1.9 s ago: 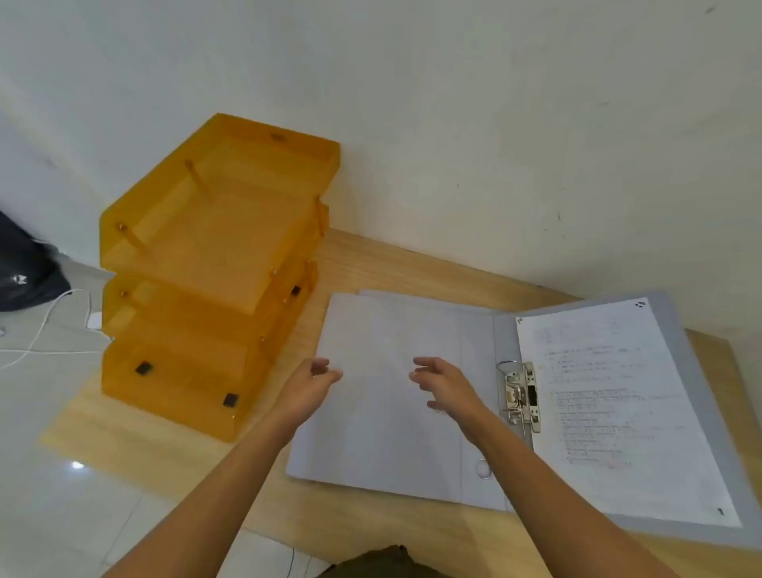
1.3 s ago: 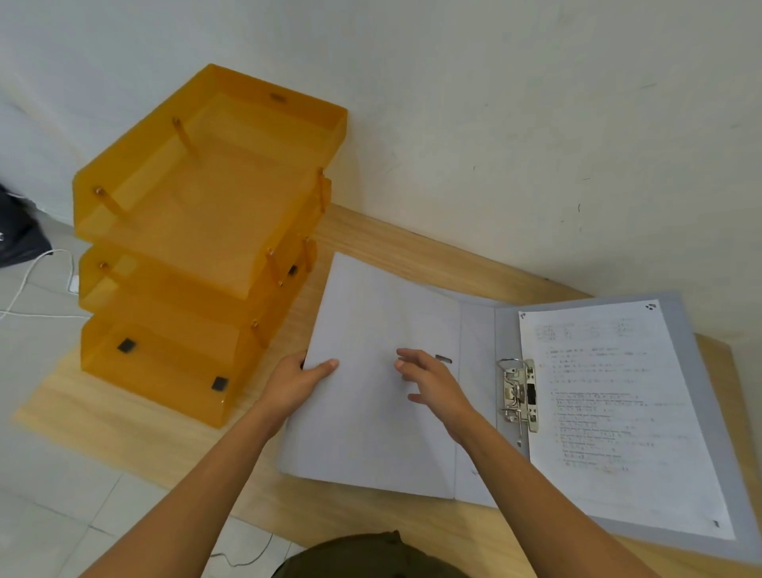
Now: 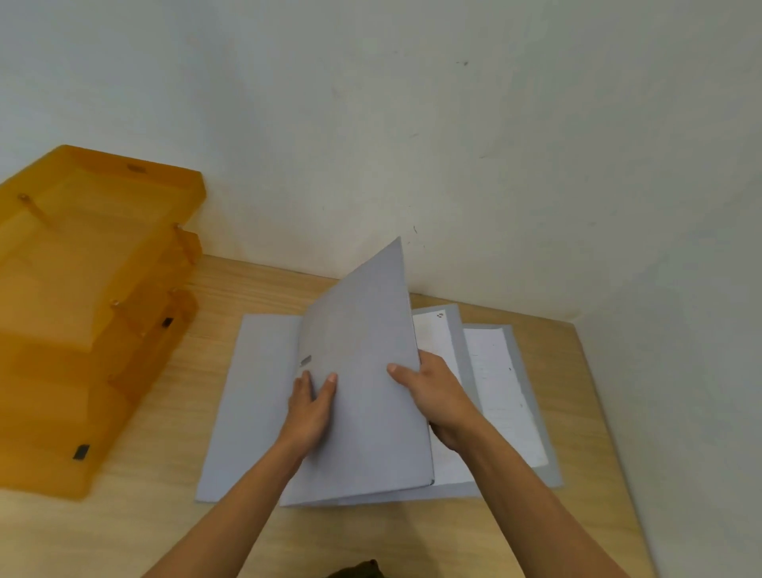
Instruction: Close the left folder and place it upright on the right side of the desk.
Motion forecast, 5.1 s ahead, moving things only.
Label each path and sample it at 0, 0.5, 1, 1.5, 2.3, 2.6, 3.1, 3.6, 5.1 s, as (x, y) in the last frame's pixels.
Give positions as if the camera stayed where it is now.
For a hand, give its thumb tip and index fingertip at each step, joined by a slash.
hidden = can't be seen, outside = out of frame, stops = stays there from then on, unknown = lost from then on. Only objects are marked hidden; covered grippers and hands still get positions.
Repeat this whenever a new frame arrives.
grey lever-arch folder: (369, 387) (379, 399) (394, 408) (457, 386) (567, 311) (624, 315) (703, 367) (713, 362) (754, 348)
left hand: (334, 372)/(308, 368) (332, 413)/(313, 417) (341, 418)/(333, 426) (382, 387)/(390, 387) (501, 413)/(498, 326) (567, 411)/(557, 320) (639, 442)/(629, 370) (638, 436)/(623, 367) (632, 423)/(613, 372)
right hand: (392, 365)/(384, 352) (429, 407)/(446, 388) (463, 392)/(462, 396) (505, 371)/(500, 368) (499, 380)/(520, 327) (551, 402)/(576, 344) (634, 445)/(656, 397) (644, 435)/(642, 405) (683, 442)/(689, 411)

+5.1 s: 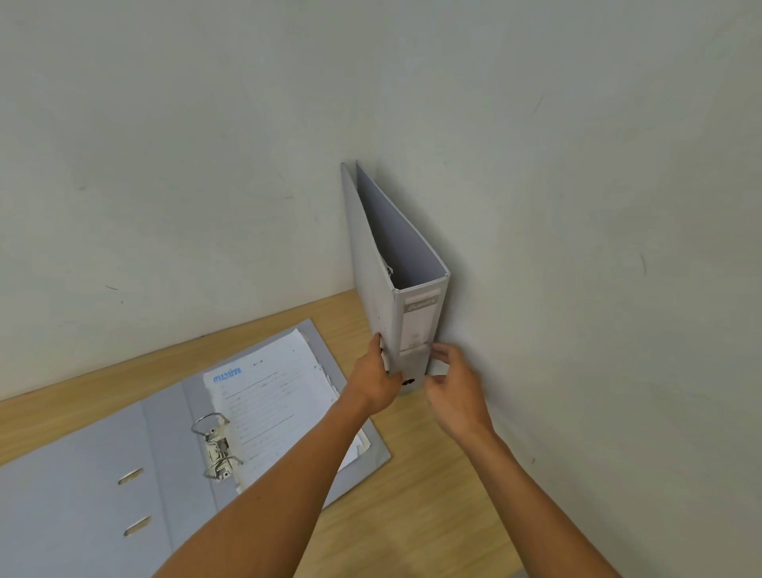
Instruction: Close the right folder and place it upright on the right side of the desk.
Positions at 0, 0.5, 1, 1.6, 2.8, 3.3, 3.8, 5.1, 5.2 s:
grey lever-arch folder: (393, 286) (403, 280) (425, 267) stops
grey lever-arch folder: (190, 459) (190, 459) (190, 459) (217, 471) (85, 514) (131, 483) (200, 466) (184, 479) (178, 468)
left hand: (404, 376)/(380, 332) (362, 387)/(348, 340) (119, 533)/(134, 502) outside outside outside (75, 564)/(45, 548) (43, 533)/(97, 507) (49, 521)/(95, 492)
right hand: (432, 379)/(434, 343) (392, 397)/(393, 357) (200, 495)/(192, 465) outside outside outside (198, 483)/(218, 432) (57, 494)/(150, 447) (44, 480)/(126, 437)

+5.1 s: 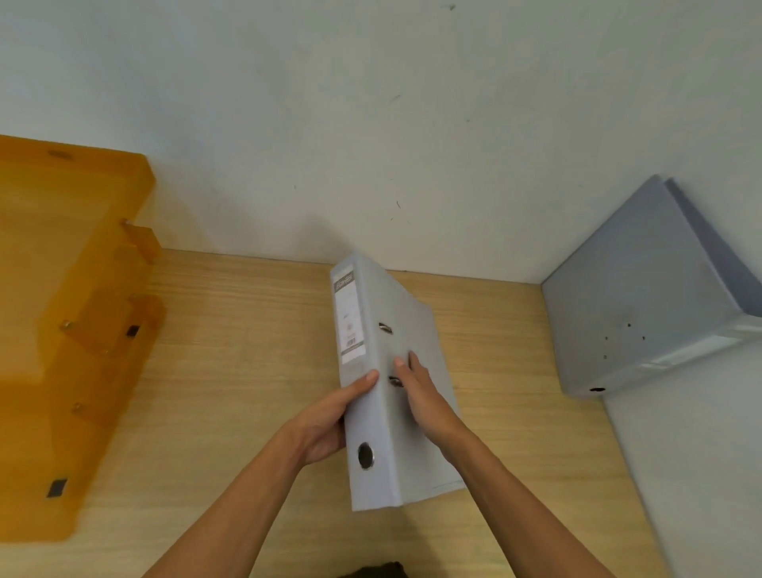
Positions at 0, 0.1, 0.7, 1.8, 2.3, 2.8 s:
grey lever-arch folder: (395, 381) (399, 373) (461, 322) (619, 309) (632, 295) (634, 294)
left hand: (382, 376)/(394, 375) (402, 370)/(408, 363) (475, 412)/(477, 376) (591, 391)/(566, 314) (606, 375)/(585, 300) (610, 375)/(581, 303)
right hand: (397, 352)/(409, 346) (403, 339)/(407, 330) (480, 393)/(494, 322) (641, 375)/(640, 358) (658, 355)/(655, 361) (657, 357)/(653, 362)

